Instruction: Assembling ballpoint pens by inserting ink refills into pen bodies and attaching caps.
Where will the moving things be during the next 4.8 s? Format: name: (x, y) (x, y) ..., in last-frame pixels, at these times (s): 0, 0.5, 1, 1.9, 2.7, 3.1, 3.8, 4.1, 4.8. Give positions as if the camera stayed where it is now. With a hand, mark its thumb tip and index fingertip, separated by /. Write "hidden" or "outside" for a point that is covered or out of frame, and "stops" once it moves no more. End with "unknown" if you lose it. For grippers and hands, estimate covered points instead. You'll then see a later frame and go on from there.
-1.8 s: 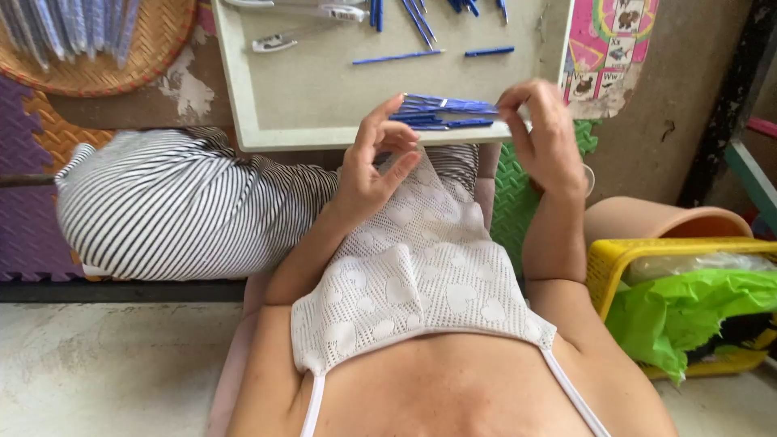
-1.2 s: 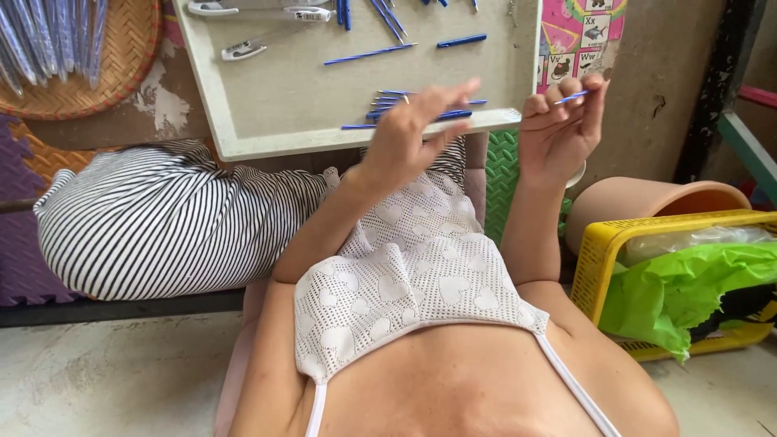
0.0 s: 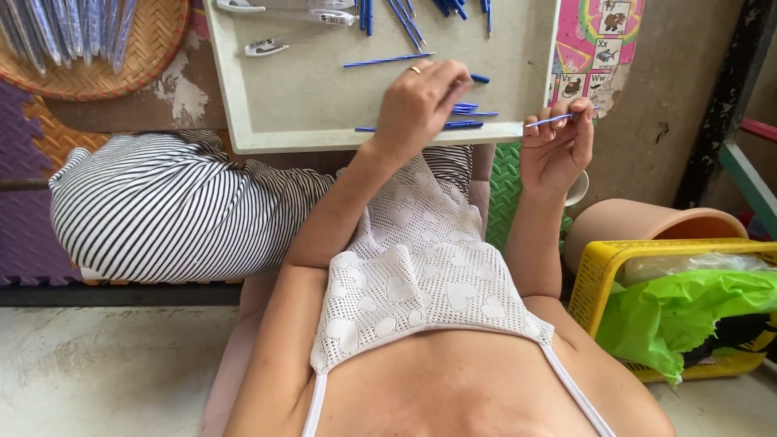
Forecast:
thin blue ink refill: (552, 119) (539, 121) (497, 154) (494, 156) (558, 126) (554, 125) (554, 126) (555, 126) (569, 124)
clear pen barrel with white clip: (282, 10) (282, 10) (282, 10) (282, 10) (282, 10) (282, 10) outside (290, 25) (293, 17)
left hand: (465, 81)/(464, 79) (430, 123)/(423, 118) (430, 153)/(431, 140) (452, 167)/(456, 162) (314, 0)/outside (373, 36)/(380, 21) (327, 24)/outside (345, 35)/(341, 27) (445, 15)/(455, 12)
right hand: (589, 115)/(578, 109) (573, 118)/(557, 114) (529, 163)/(519, 153) (516, 155)/(496, 153) (572, 132)/(563, 120) (569, 131)/(561, 118) (568, 131)/(558, 121) (572, 132)/(562, 122) (581, 131)/(573, 118)

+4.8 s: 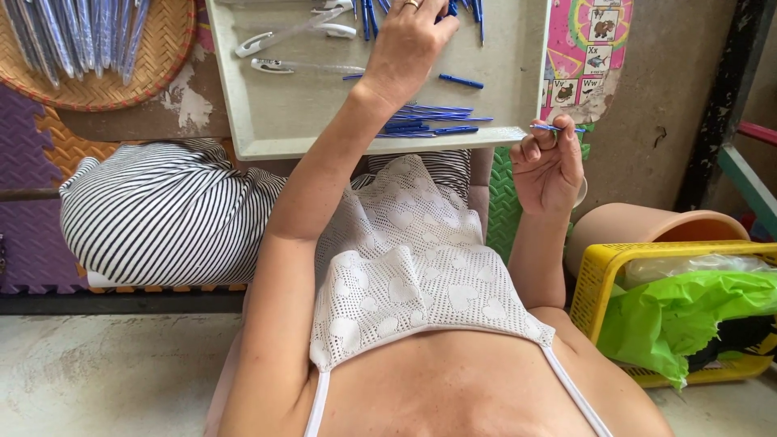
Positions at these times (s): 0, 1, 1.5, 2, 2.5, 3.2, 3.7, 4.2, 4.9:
thin blue ink refill: (559, 127) (527, 155) (519, 155) (507, 156) (435, 200) hidden hidden hidden hidden
clear pen barrel with white clip: (291, 29) (383, 112) (381, 142) (399, 188) (393, 205) (360, 154) (394, 163) (415, 198) (427, 224)
blue pen plunger cap: (461, 81) (461, 81) (461, 81) (461, 81) (461, 81) (448, 134) (437, 163) (469, 159) (479, 201)
left hand: (437, 26)/(447, 23) (347, 103)/(351, 93) (352, 141)/(350, 128) (378, 205)/(379, 191) (393, 214)/(405, 199) (365, 171)/(363, 148) (389, 185)/(399, 159) (407, 207)/(423, 180) (413, 240)/(422, 211)
right hand: (571, 134)/(562, 122) (546, 161)/(531, 154) (531, 159)/(513, 153) (510, 156)/(493, 153) (424, 208)/(437, 174) (442, 135)/(441, 131) (475, 161)/(461, 151) (517, 146)/(510, 131) (519, 209)/(525, 182)

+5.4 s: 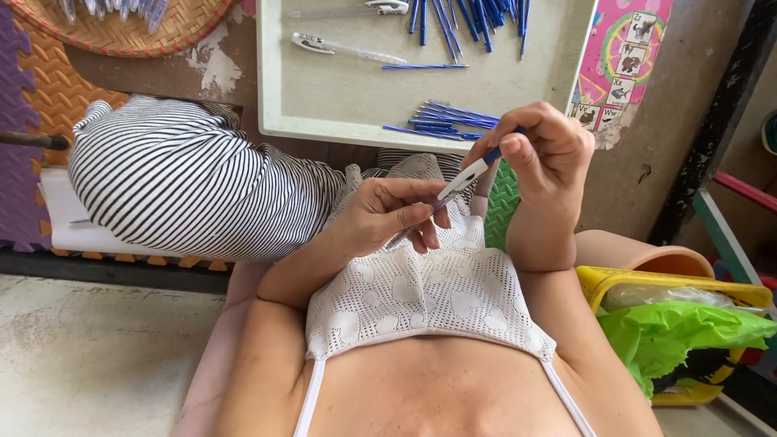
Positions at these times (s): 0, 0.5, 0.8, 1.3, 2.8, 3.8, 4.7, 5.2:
clear pen barrel with white clip: (439, 200) (438, 202) (441, 202) (462, 180) (458, 164) (452, 179) outside outside
blue pen plunger cap: (501, 147) (494, 147) (496, 152) (507, 143) (489, 124) hidden hidden hidden
left hand: (423, 212)/(447, 187) (423, 210)/(447, 188) (428, 215)/(449, 190) (446, 206)/(460, 171) (439, 190)/(453, 158) (432, 186)/(435, 173) outside outside
right hand: (499, 140)/(497, 138) (495, 138)/(487, 136) (500, 145)/(492, 143) (516, 126)/(511, 129) (491, 168)/(481, 89) (515, 168)/(458, 172) (571, 105)/(611, 73) (549, 107)/(585, 78)

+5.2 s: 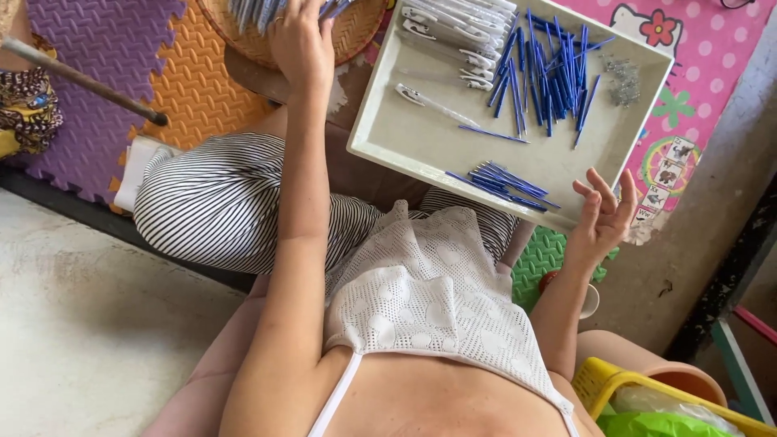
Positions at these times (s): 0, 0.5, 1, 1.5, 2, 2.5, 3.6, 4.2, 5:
thin blue ink refill: (493, 134) (493, 134) (493, 134) (610, 203) (589, 213) (567, 223) (535, 208) (540, 206) (563, 218)
clear pen barrel with white clip: (439, 109) (439, 109) (439, 109) (439, 109) (439, 109) (439, 109) (439, 109) (400, 107) (481, 214)
left hand: (328, 19)/outside (434, 68)/(433, 63) (482, 133)/(480, 123) (496, 158)/(495, 150) (508, 170)/(505, 167) (516, 199)/(522, 195) (483, 148)/(488, 115) (417, 122)/(406, 118) (471, 214)/(493, 205)
right hand: (592, 191)/(628, 174) (588, 190)/(618, 173) (576, 193)/(606, 178) (605, 202)/(600, 186) (585, 210)/(574, 198) (562, 224)/(559, 218) (560, 218)/(553, 206) (558, 212)/(551, 200) (573, 221)/(568, 213)

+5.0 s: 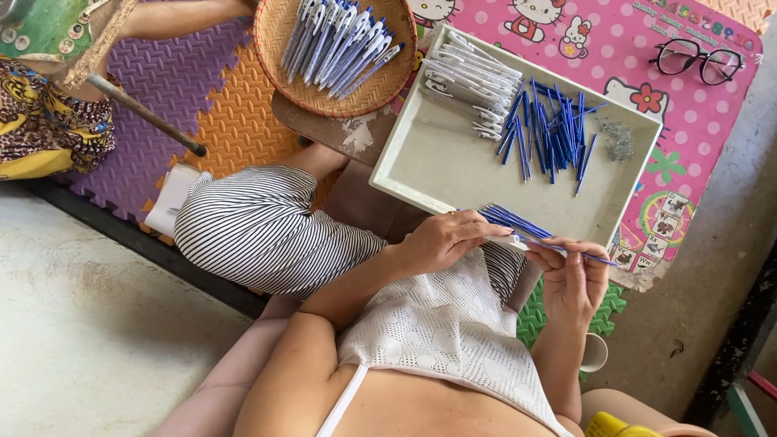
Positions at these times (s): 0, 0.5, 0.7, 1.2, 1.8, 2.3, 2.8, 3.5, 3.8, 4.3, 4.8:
thin blue ink refill: (571, 251) (550, 257) (558, 257) (545, 258) hidden hidden hidden hidden hidden hidden hidden
clear pen barrel with white clip: (495, 237) (490, 241) (490, 238) (489, 246) (494, 247) (478, 216) (446, 194) (449, 195) (456, 199) (460, 201) (452, 194)
blue pen plunger cap: (544, 232) (544, 232) (544, 232) (544, 232) (544, 232) (544, 232) (544, 232) (545, 229) (538, 230) (539, 225) (501, 215)
left hand: (485, 240)/(506, 232) (483, 242)/(506, 238) (483, 239)/(505, 235) (485, 250)/(507, 246) (495, 255)/(512, 239) (472, 218)/(487, 204) (445, 192)/(456, 173) (447, 198)/(457, 178) (461, 213)/(468, 184) (464, 213)/(470, 186) (454, 203)/(461, 179)
right hand: (580, 255)/(576, 248) (558, 258)/(552, 251) (565, 259)/(558, 251) (546, 259)/(541, 253) (521, 254)/(526, 230) (565, 228)/(589, 204) (542, 235)/(547, 230) (528, 236)/(532, 228) (538, 244)/(543, 237) (535, 240)/(546, 234) (500, 231)/(499, 226)

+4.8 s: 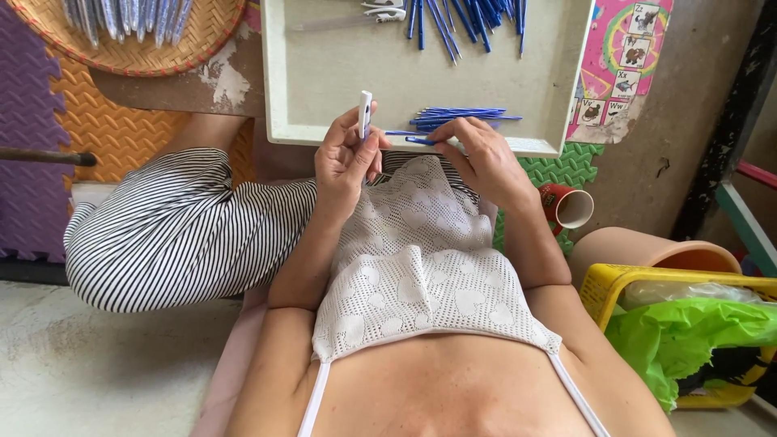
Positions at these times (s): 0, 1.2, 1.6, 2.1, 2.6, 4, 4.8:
clear pen barrel with white clip: (364, 129) (415, 147) (426, 171) (437, 189) (442, 193) (443, 178) (451, 158)
blue pen plunger cap: (424, 141) (474, 133) (493, 136) (492, 155) (490, 163) (480, 139) (480, 130)
left hand: (373, 138)/(370, 104) (425, 161)/(427, 130) (434, 183)/(447, 153) (443, 202)/(455, 172) (442, 208)/(453, 179) (439, 196)/(462, 176) (438, 177)/(452, 164)
right hand: (441, 146)/(438, 141) (492, 131)/(480, 122) (510, 135)/(499, 124) (496, 154)/(489, 148) (480, 168)/(471, 168) (477, 164)/(480, 126) (427, 168)/(426, 145)

